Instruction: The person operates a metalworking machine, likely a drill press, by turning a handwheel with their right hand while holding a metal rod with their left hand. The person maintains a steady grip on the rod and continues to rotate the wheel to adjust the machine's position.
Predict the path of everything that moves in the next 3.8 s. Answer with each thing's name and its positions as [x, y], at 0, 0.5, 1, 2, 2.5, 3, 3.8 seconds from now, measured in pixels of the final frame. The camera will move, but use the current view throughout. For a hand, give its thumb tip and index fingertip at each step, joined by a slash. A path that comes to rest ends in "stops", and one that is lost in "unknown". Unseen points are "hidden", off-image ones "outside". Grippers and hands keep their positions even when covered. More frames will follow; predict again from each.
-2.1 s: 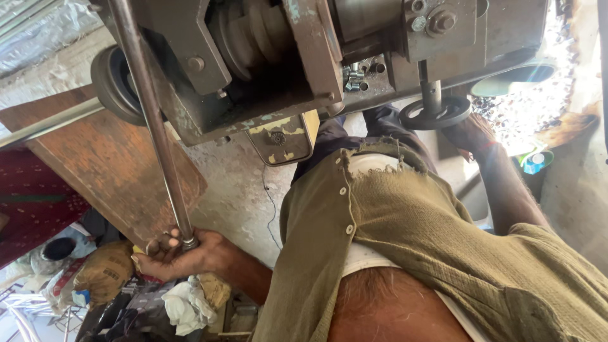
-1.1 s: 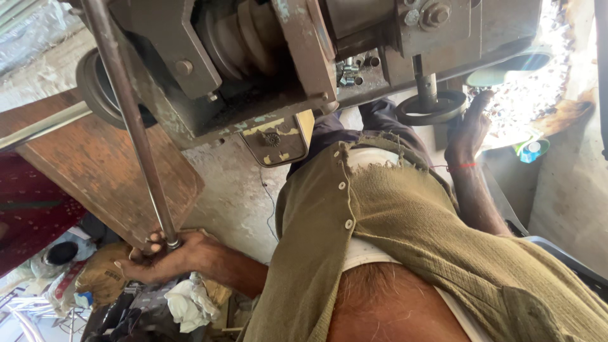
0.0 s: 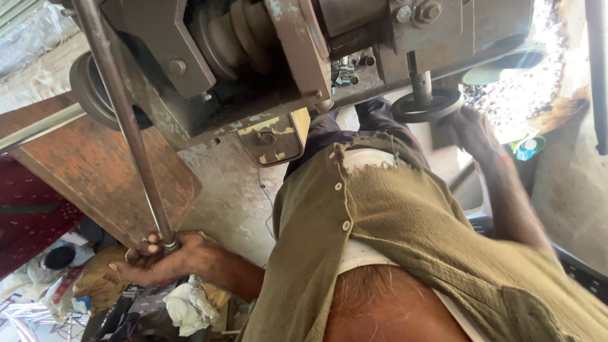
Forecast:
right hand: [437, 117]/[428, 120] [399, 115]/[403, 108] [407, 120]/[402, 126] [404, 122]/[403, 124] [402, 119]/[400, 111] [426, 122]/[421, 118] [482, 94]/[444, 101]

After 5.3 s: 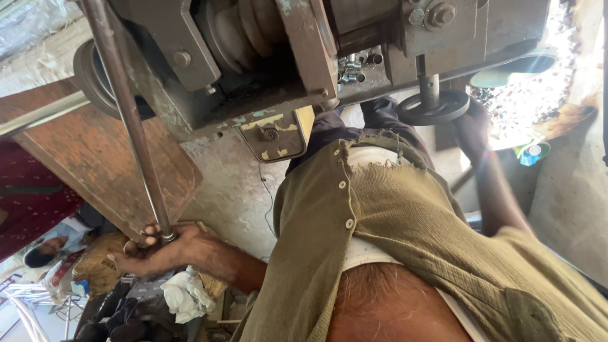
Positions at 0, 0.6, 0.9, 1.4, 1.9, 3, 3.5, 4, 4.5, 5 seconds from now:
right hand: [432, 113]/[432, 105] [495, 100]/[463, 123] [498, 92]/[463, 122] [447, 120]/[439, 125] [405, 117]/[404, 116] [497, 96]/[465, 122] [411, 110]/[412, 115] [427, 113]/[426, 108] [427, 110]/[422, 106] [493, 98]/[459, 107]

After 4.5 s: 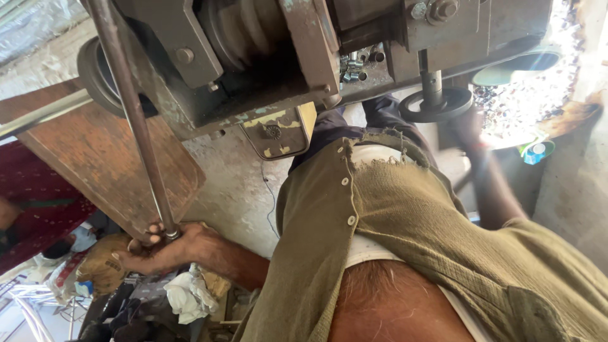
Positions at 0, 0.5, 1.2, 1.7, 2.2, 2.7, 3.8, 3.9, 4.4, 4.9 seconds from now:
right hand: [430, 109]/[425, 104] [497, 95]/[463, 106] [420, 111]/[420, 110] [425, 110]/[424, 105] [420, 116]/[420, 105] [499, 90]/[456, 102] [424, 110]/[429, 104] [425, 108]/[429, 100] [421, 114]/[417, 109] [496, 96]/[455, 105]

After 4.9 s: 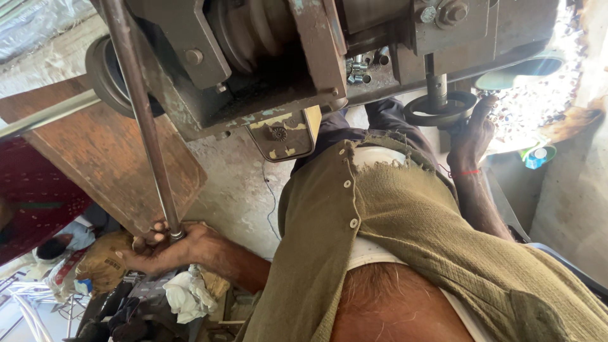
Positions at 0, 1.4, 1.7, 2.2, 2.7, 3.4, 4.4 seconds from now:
right hand: [496, 99]/[455, 107] [428, 111]/[427, 106] [424, 126]/[417, 126] [467, 107]/[444, 121] [505, 93]/[468, 121] [443, 131]/[434, 134] [423, 135]/[430, 134]

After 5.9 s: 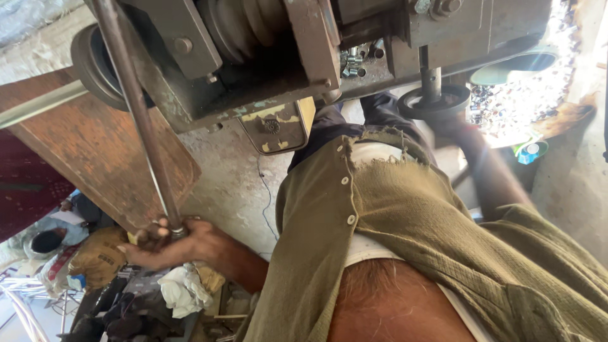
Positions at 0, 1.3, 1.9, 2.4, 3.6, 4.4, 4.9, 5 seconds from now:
right hand: [416, 111]/[412, 107] [503, 92]/[467, 118] [411, 115]/[413, 114] [424, 115]/[421, 111] [498, 94]/[456, 105] [450, 125]/[444, 121] [409, 116]/[410, 111] [418, 125]/[417, 122]

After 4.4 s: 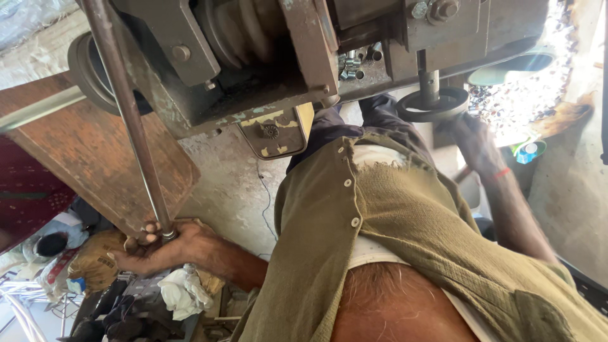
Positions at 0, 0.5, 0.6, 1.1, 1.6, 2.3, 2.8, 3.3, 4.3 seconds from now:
right hand: [446, 125]/[439, 121] [405, 116]/[406, 111] [414, 124]/[412, 121] [448, 111]/[438, 111] [501, 93]/[464, 119] [447, 125]/[438, 122] [406, 118]/[403, 116] [404, 120]/[415, 125] [408, 118]/[409, 119]

